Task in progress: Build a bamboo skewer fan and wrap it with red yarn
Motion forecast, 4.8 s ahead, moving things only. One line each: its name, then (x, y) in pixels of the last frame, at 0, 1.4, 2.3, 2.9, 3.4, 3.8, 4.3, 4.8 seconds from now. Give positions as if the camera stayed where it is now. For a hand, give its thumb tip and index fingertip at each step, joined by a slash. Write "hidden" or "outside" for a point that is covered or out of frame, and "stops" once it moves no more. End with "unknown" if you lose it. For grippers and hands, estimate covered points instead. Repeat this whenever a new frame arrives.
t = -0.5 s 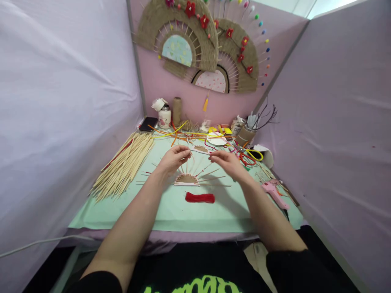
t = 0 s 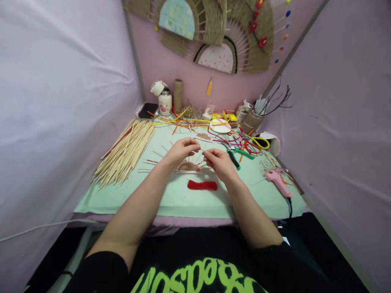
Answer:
red yarn bundle: (202, 186) (206, 174) (202, 179) (201, 181) (186, 158) (180, 160) stops
short piece of twine: (202, 152) (231, 154) (215, 167) (212, 166) (202, 169) (192, 169) (194, 168) (191, 171)
left hand: (201, 146)/(198, 146) (211, 177)/(212, 177) (203, 159)/(215, 176) (203, 163)/(214, 178) (171, 144)/(188, 145) (164, 149)/(178, 146) (169, 150)/(179, 148) (171, 151)/(178, 150)
right hand: (203, 152)/(204, 155) (234, 158)/(232, 161) (220, 163)/(218, 167) (218, 163)/(217, 168) (210, 167)/(210, 172) (199, 172)/(201, 179) (198, 171)/(200, 178) (196, 174)/(198, 180)

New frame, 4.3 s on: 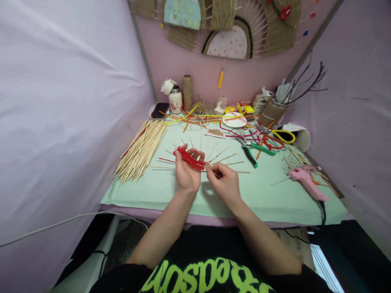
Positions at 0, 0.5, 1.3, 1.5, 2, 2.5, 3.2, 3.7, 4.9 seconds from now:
red yarn bundle: (190, 160) (189, 161) (189, 158) (188, 158) (186, 159) (187, 163) (199, 166) (200, 167) (195, 165)
short piece of twine: (203, 166) (201, 169) (204, 171) (203, 182) (199, 170) (203, 176) (200, 162) (201, 164) (202, 170)
left hand: (177, 148)/(187, 146) (179, 150)/(186, 148) (200, 164)/(189, 145) (198, 164)/(189, 146) (197, 162)/(185, 149) (184, 154)/(184, 152) (200, 156)/(201, 155) (201, 156)/(203, 156) (197, 159)/(196, 152)
right hand: (208, 169)/(209, 176) (206, 172)/(208, 178) (208, 172)/(207, 174) (206, 174)/(209, 164) (198, 172)/(204, 163) (206, 177)/(208, 177) (207, 166)/(207, 159) (205, 169)/(203, 162) (207, 172)/(208, 170)

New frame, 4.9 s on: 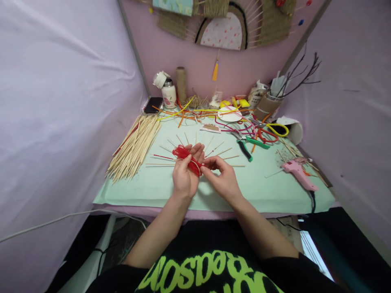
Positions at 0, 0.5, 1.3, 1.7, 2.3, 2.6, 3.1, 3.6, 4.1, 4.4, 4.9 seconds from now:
red yarn bundle: (189, 160) (191, 161) (184, 160) (184, 157) (200, 170) (198, 163) (199, 163) (198, 163) (199, 164) (200, 164) (205, 157)
short piece of twine: (197, 165) (199, 167) (192, 165) (192, 162) (204, 172) (201, 167) (202, 168) (201, 162) (206, 157) hidden hidden
left hand: (192, 154)/(191, 147) (196, 160)/(194, 147) (184, 157)/(178, 148) (182, 156)/(184, 146) (212, 159)/(215, 165) (208, 155)/(209, 156) (210, 157)/(208, 158) (200, 144)/(207, 161) (208, 151)/(205, 159) (208, 151)/(206, 160) (207, 157)/(207, 162)
right hand: (202, 167)/(203, 165) (204, 164)/(204, 166) (192, 173)/(194, 159) (202, 164)/(201, 162) (212, 157)/(209, 154) (210, 151)/(208, 147) (205, 152)/(205, 151) (206, 153)/(206, 152) (207, 153)/(204, 150) (209, 156)/(204, 151) (208, 155)/(207, 154)

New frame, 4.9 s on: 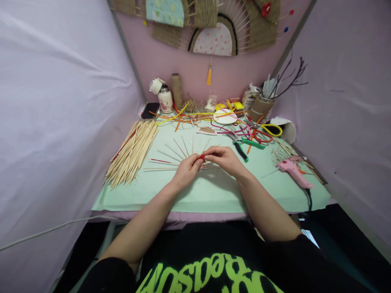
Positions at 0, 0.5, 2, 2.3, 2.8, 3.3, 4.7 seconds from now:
red yarn bundle: (201, 160) (197, 167) (197, 174) (194, 177) (192, 181) (193, 180) (201, 178)
right hand: (204, 158)/(203, 157) (205, 157)/(202, 154) (204, 161)/(204, 163) (204, 161)/(203, 162) (203, 164)/(200, 163) (203, 159)/(202, 162) (202, 162)/(205, 165)

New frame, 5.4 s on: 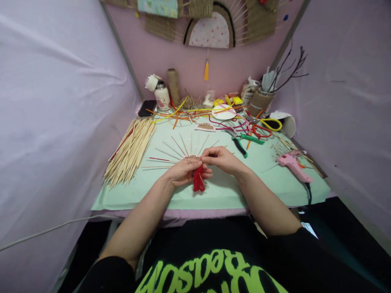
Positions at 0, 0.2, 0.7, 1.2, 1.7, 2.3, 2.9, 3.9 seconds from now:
red yarn bundle: (199, 177) (198, 176) (196, 177) (199, 175) (196, 176) (195, 171) (197, 164) (204, 150)
short piece of twine: (200, 177) (200, 176) (198, 178) (201, 176) (199, 178) (198, 173) (200, 165) hidden
left hand: (204, 163)/(205, 168) (203, 162)/(204, 167) (202, 163)/(202, 169) (202, 157)/(206, 164) (204, 162)/(204, 165) (206, 154)/(206, 161) (212, 146)/(206, 153) (201, 154)/(201, 161)
right hand: (200, 160)/(202, 163) (201, 156)/(199, 160) (201, 161)/(199, 160) (201, 158)/(203, 161) (201, 157)/(199, 160) (202, 154)/(204, 157) (208, 144)/(209, 149) (202, 147)/(200, 149)

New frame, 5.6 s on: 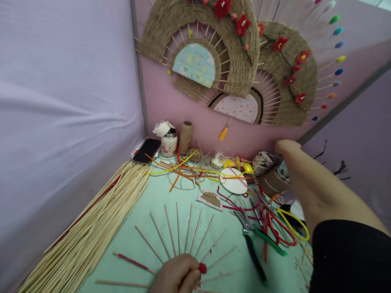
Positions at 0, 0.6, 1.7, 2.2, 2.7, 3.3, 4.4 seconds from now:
red yarn bundle: (202, 269) (159, 239) outside outside outside outside outside
clear plastic bottle of metal rings: hidden (232, 180) outside outside outside outside outside
black bottle cap: hidden (268, 187) outside outside hidden hidden hidden
left hand: (197, 268)/(198, 281) (157, 226)/(162, 230) (189, 287)/(182, 288) (201, 290)/outside (191, 280)/outside (193, 282)/(201, 286) (194, 283)/(201, 285)
right hand: (273, 136)/(276, 137) (263, 188)/(262, 181) outside outside outside outside/(233, 292) outside/(238, 289)

